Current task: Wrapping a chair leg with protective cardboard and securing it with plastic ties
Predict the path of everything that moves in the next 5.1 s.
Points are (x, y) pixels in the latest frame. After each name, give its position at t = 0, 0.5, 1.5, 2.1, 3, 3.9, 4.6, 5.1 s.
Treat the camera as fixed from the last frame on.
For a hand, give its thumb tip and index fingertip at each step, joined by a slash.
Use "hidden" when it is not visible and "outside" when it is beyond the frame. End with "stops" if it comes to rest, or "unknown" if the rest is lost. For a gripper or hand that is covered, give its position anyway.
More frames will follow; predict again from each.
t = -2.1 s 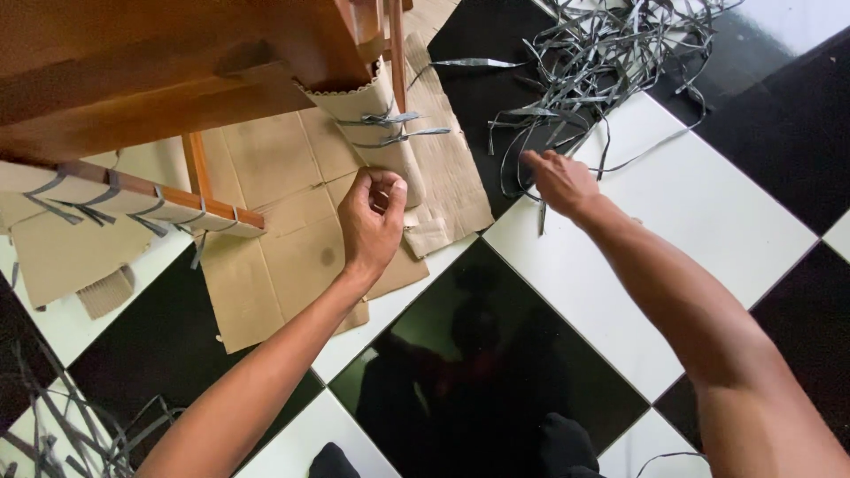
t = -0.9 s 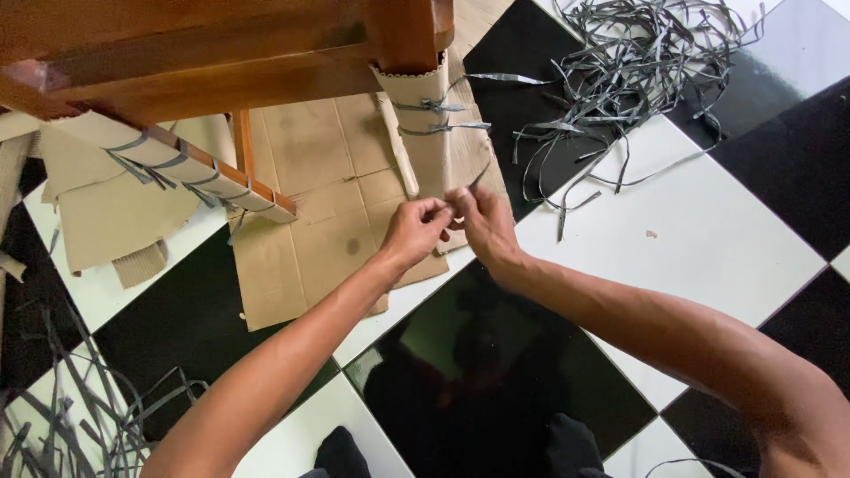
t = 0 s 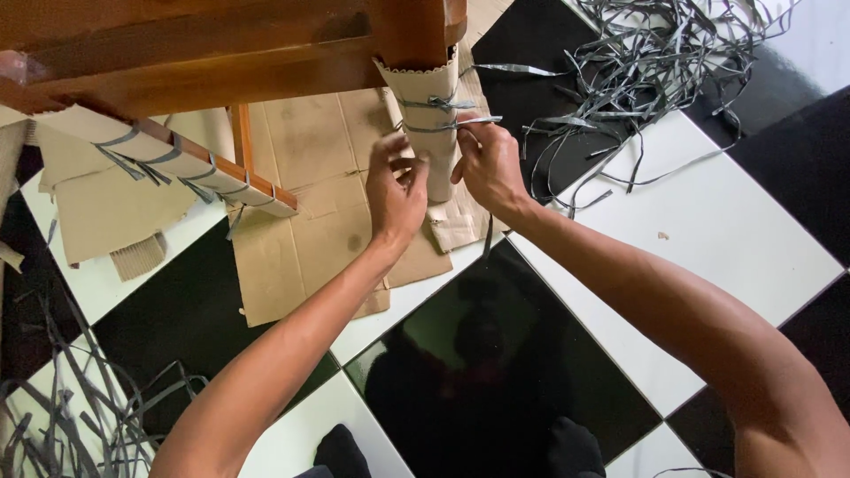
grey plastic tie: (486, 236) (453, 135) (441, 188) (432, 174) (442, 163) (443, 152) stops
left hand: (427, 150)/(406, 138) (391, 135)/(402, 127) (423, 198)/(424, 195) (452, 209)/(446, 213) (430, 169)/(442, 164) (412, 161)/(415, 167) (419, 166)/(425, 172) (426, 167)/(422, 171)
right hand: (463, 134)/(447, 127) (462, 136)/(444, 128) (459, 171)/(454, 168) (445, 173)/(437, 172) (446, 178)/(442, 180) (485, 143)/(489, 148) (466, 122)/(467, 117) (454, 146)/(452, 146)

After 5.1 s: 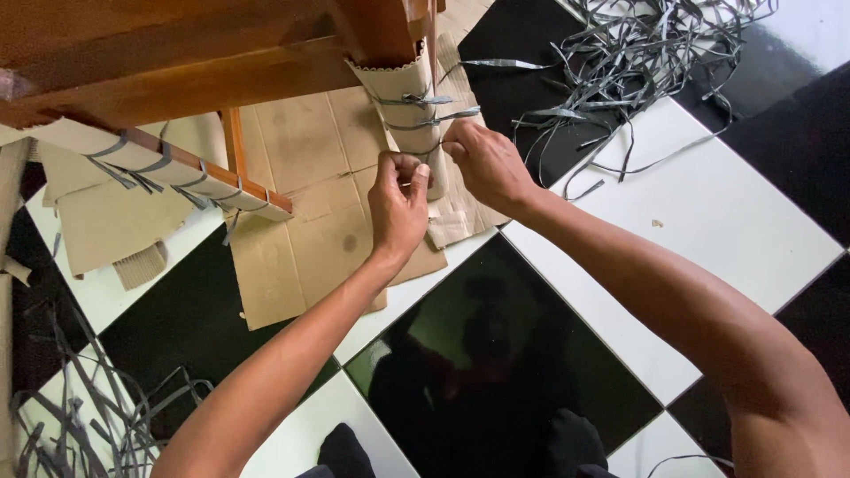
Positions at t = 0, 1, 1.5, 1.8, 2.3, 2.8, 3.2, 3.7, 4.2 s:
left hand: (419, 164)/(415, 168) (433, 158)/(436, 164) (433, 153)/(441, 160) (440, 152)/(445, 160) (444, 160)/(442, 165) (437, 163)/(432, 166) (441, 162)/(437, 155) (428, 153)/(425, 159) (424, 158)/(421, 162)
right hand: (447, 143)/(445, 143) (444, 159)/(439, 167) (445, 174)/(439, 180) (440, 172)/(442, 178) (450, 161)/(445, 168) (448, 146)/(445, 162) (449, 148)/(446, 164) (455, 141)/(450, 155) (480, 142)/(473, 151)

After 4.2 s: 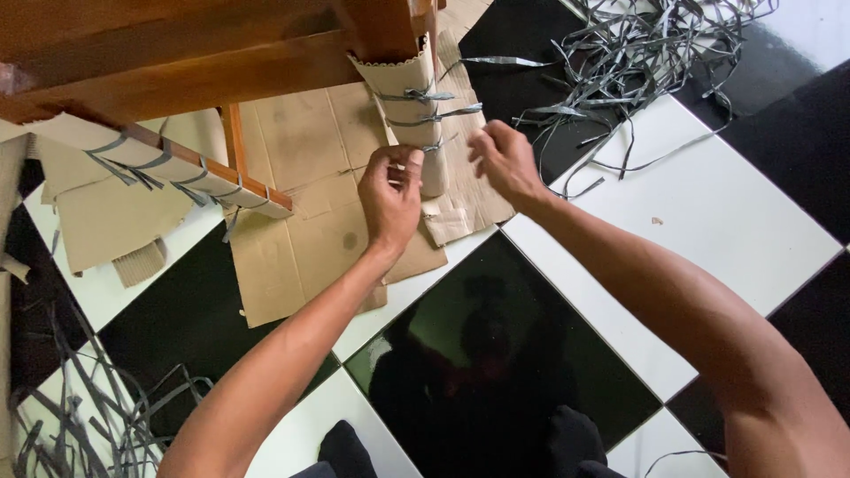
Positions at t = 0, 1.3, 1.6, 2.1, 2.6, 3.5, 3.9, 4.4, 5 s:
grey plastic tie: hidden (516, 133) (481, 187) (449, 144) (406, 151) (422, 168) (439, 160) (436, 161) (431, 160)
left hand: (418, 151)/(415, 155) (373, 176)/(375, 168) (394, 155)/(403, 150) (389, 160)/(390, 165) (389, 187)/(392, 189) (429, 190)/(430, 188) (424, 173)/(425, 177) (431, 165)/(433, 173) (416, 171)/(421, 174)
right hand: (474, 135)/(468, 144) (528, 114)/(522, 114) (438, 131)/(428, 134) (444, 145)/(447, 142) (480, 176)/(452, 162) (428, 179)/(429, 184) (436, 178)/(442, 184) (444, 172)/(443, 175) (450, 138)/(453, 148)

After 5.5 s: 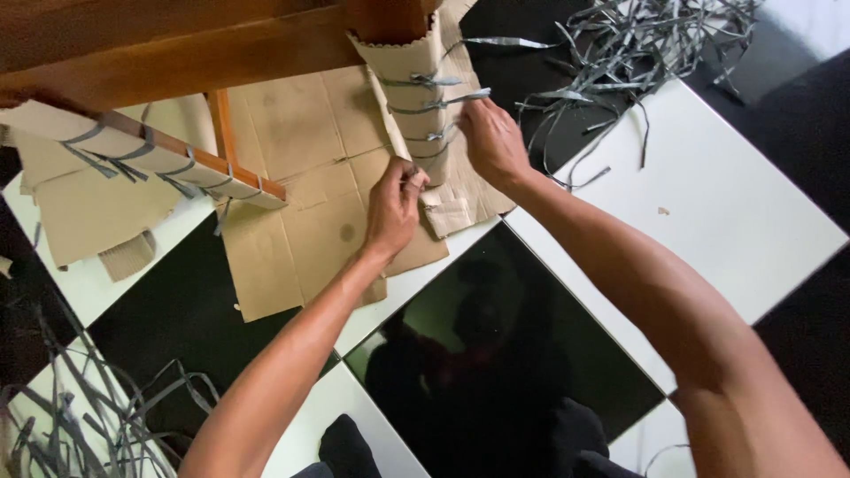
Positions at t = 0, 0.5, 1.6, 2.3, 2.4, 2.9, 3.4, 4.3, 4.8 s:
left hand: (418, 171)/(422, 178) (441, 163)/(438, 168) (447, 164)/(441, 161) (445, 170)/(448, 167) (443, 171)/(447, 168) (441, 162)/(441, 174) (443, 164)/(444, 173) (441, 164)/(437, 164) (438, 163)/(438, 168)
right hand: (461, 121)/(465, 121) (456, 148)/(457, 147) (454, 165)/(454, 165) (452, 159)/(449, 153) (451, 159)/(449, 156) (452, 165)/(454, 168) (454, 165)/(454, 165) (449, 166)/(450, 163) (450, 153)/(451, 162)

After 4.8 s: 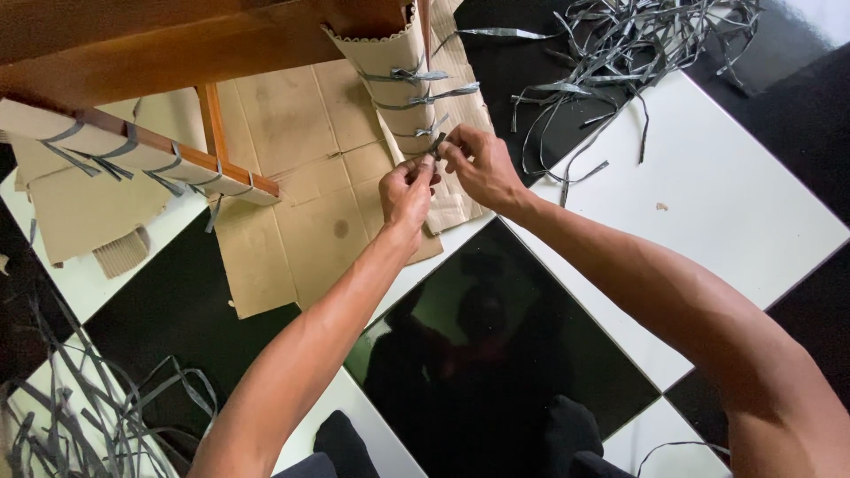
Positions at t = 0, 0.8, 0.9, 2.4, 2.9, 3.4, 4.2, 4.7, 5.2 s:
grey plastic tie: hidden hidden hidden hidden (532, 111) (480, 121) (461, 146) (458, 174) (437, 181)
left hand: (431, 157)/(432, 162) (427, 163)/(431, 175) (427, 167)/(430, 178) (326, 372)/(329, 348) (325, 234)/(327, 214) (391, 111)/(406, 60) (409, 135)/(402, 153) (418, 179)/(423, 187) (436, 177)/(443, 181)
right hand: (442, 146)/(444, 156) (463, 129)/(461, 139) (466, 133)/(465, 142) (562, 170)/(559, 160) (538, 124)/(541, 123) (494, 117)/(469, 98) (472, 145)/(465, 139) (463, 181)/(458, 183) (435, 195)/(433, 201)

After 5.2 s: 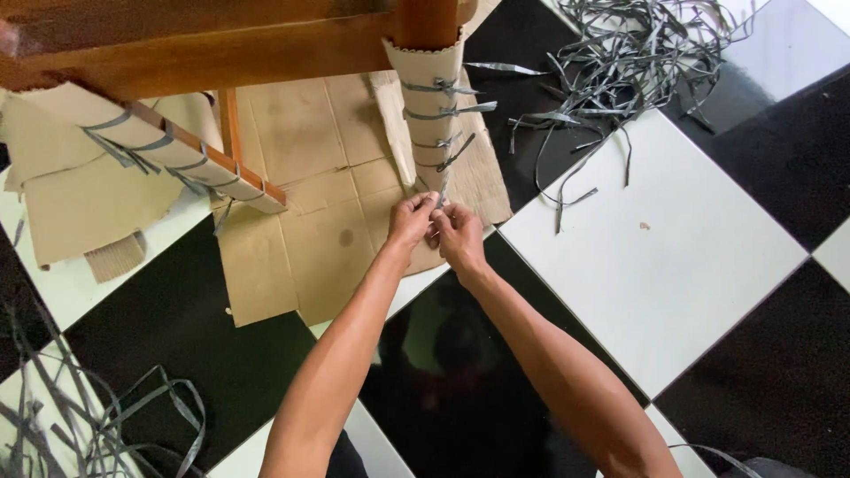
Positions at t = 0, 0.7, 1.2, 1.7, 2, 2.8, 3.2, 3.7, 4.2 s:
left hand: (435, 196)/(440, 200) (433, 196)/(436, 202) (424, 186)/(423, 193) (425, 186)/(422, 197) (423, 189)/(422, 192) (425, 196)/(427, 202) (428, 197)/(425, 205) (434, 197)/(428, 205) (437, 201)/(431, 203)
right hand: (436, 211)/(434, 217) (437, 203)/(435, 202) (435, 210)/(431, 215) (427, 200)/(425, 197) (431, 201)/(431, 207) (443, 181)/(438, 189) (437, 198)/(431, 199) (440, 191)/(440, 198) (463, 177)/(462, 181)

